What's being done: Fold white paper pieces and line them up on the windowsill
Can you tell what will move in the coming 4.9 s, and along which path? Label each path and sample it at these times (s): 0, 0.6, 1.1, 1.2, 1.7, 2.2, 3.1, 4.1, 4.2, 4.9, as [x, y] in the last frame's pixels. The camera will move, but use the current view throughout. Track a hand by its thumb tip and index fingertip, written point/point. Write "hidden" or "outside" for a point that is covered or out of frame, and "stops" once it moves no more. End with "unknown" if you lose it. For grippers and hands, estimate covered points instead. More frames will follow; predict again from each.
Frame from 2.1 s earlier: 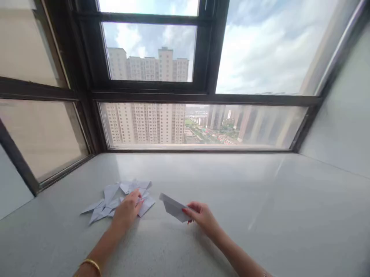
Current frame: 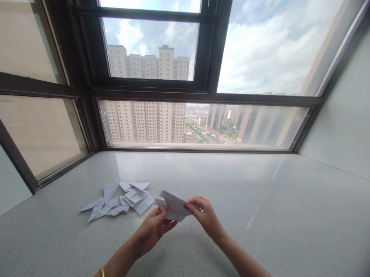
white folded paper boat: [176, 205] [174, 212] [175, 214] [175, 215] [175, 215] [175, 216] [175, 217] [165, 204] stops
left hand: [170, 210]/[175, 206] [173, 214]/[176, 202] [171, 208]/[177, 205] [174, 210]/[178, 206] [174, 210]/[179, 207] [173, 210]/[177, 208] [173, 210]/[179, 206] [162, 198]/[166, 196] stops
right hand: [185, 206]/[184, 209] [181, 211]/[180, 214] [180, 212]/[179, 217] [180, 213]/[179, 218] [179, 213]/[179, 219] [179, 213]/[178, 217] [179, 215]/[179, 211] [191, 198]/[186, 205] stops

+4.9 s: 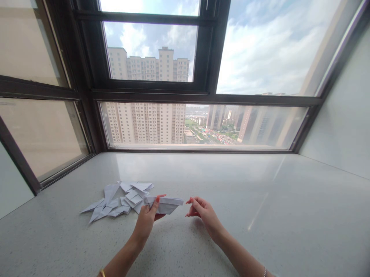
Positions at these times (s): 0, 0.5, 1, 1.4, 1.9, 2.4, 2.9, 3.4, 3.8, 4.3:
white folded paper boat: [165, 205] [159, 201] [159, 200] [160, 200] [160, 199] [159, 199] [161, 199] stops
left hand: [162, 198]/[165, 197] [155, 198]/[159, 194] [154, 200]/[156, 194] [154, 202]/[155, 195] [154, 201]/[155, 194] [154, 199]/[156, 194] [156, 200]/[156, 194] [156, 200]/[158, 193] stops

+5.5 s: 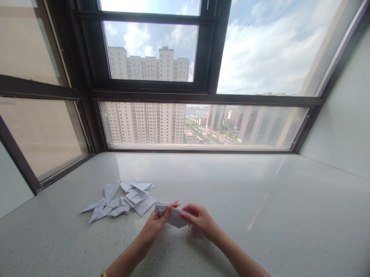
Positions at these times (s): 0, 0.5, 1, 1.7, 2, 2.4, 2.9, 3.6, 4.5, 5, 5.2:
white folded paper boat: [175, 216] [178, 215] [178, 218] [179, 217] [179, 219] [179, 219] [206, 197] [217, 190] stops
left hand: [172, 209]/[178, 206] [173, 215]/[175, 210] [172, 218]/[178, 213] [171, 219]/[178, 215] [171, 220]/[178, 218] [171, 218]/[176, 218] [167, 212]/[171, 208] [169, 215]/[172, 211] [169, 214]/[172, 216] [141, 207]/[147, 210] [138, 205]/[145, 204]
right hand: [181, 216]/[180, 217] [185, 212]/[186, 216] [184, 216]/[183, 221] [185, 214]/[183, 217] [186, 215]/[184, 219] [186, 216]/[185, 219] [213, 193]/[215, 198] [224, 187]/[225, 186] [220, 183]/[217, 179] [188, 228]/[184, 210] [187, 228]/[183, 212]

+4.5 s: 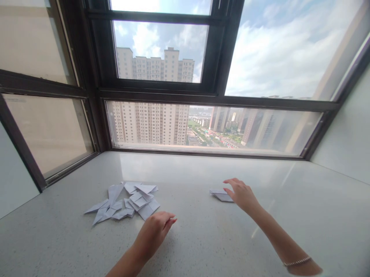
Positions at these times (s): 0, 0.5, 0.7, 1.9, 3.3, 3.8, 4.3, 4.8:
white folded paper square: [139, 200] hidden hidden [146, 204] [188, 225] [188, 226] [191, 222] [194, 217]
white folded paper square: hidden hidden hidden hidden [147, 204] [150, 191] [174, 220] [174, 214]
left hand: [174, 220]/[177, 222] [145, 211]/[150, 214] [141, 209]/[149, 207] [150, 211]/[144, 209] [134, 217]/[146, 202] [150, 196]/[151, 192] [180, 219]/[182, 212] [176, 218]/[181, 216]
right hand: [227, 189]/[223, 185] [194, 237]/[189, 216] [193, 236]/[188, 218] [191, 235]/[186, 221] [192, 222]/[184, 225] [191, 224]/[184, 223] [193, 221]/[186, 217] [197, 213]/[189, 213]

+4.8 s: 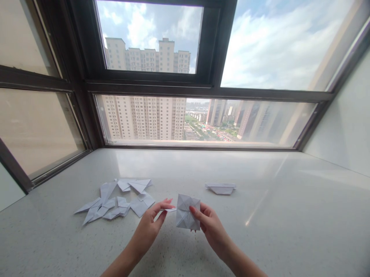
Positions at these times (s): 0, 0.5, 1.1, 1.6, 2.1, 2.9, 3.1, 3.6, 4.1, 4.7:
white folded paper square: [188, 212] [185, 215] [187, 212] [175, 220] [174, 220] [180, 221] [183, 215] [182, 219] [185, 233] hidden
white folded paper square: [169, 210] [172, 222] [175, 230] hidden hidden hidden hidden hidden hidden hidden
white folded paper square: [143, 204] [143, 204] [143, 204] [143, 204] [143, 204] [143, 204] [143, 204] [141, 201] [177, 213] [180, 222]
left hand: [170, 214]/[176, 211] [173, 218]/[172, 207] [170, 209]/[180, 212] [168, 208]/[178, 210] [172, 211]/[178, 212] [180, 220]/[184, 216] [162, 209]/[165, 207] [142, 206]/[145, 201] [174, 231]/[190, 217] [174, 212]/[172, 202]
right hand: [191, 208]/[184, 208] [190, 211]/[182, 209] [195, 216]/[186, 212] [190, 229]/[171, 220] [193, 213]/[184, 198] [186, 217]/[184, 222] [189, 212]/[186, 217] [187, 213]/[185, 220] [183, 219]/[181, 224] [183, 222]/[177, 220]

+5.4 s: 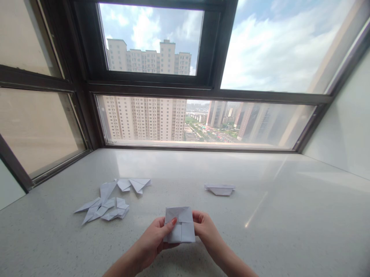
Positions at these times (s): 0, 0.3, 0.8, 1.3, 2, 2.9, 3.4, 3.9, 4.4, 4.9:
left hand: [177, 219]/[181, 220] [177, 220]/[184, 223] [173, 214]/[179, 218] [172, 211]/[181, 218] [168, 208]/[181, 217] [166, 206]/[179, 214] [165, 206]/[179, 215] [166, 207]/[179, 214] [177, 219]/[183, 220] [181, 224]/[183, 228]
right hand: [181, 222]/[177, 222] [182, 221]/[178, 221] [190, 207]/[190, 200] [187, 214]/[190, 200] [186, 216]/[188, 200] [185, 218]/[185, 203] [184, 218]/[185, 202] [184, 218]/[184, 203] [185, 217]/[187, 200] [182, 218]/[188, 229]

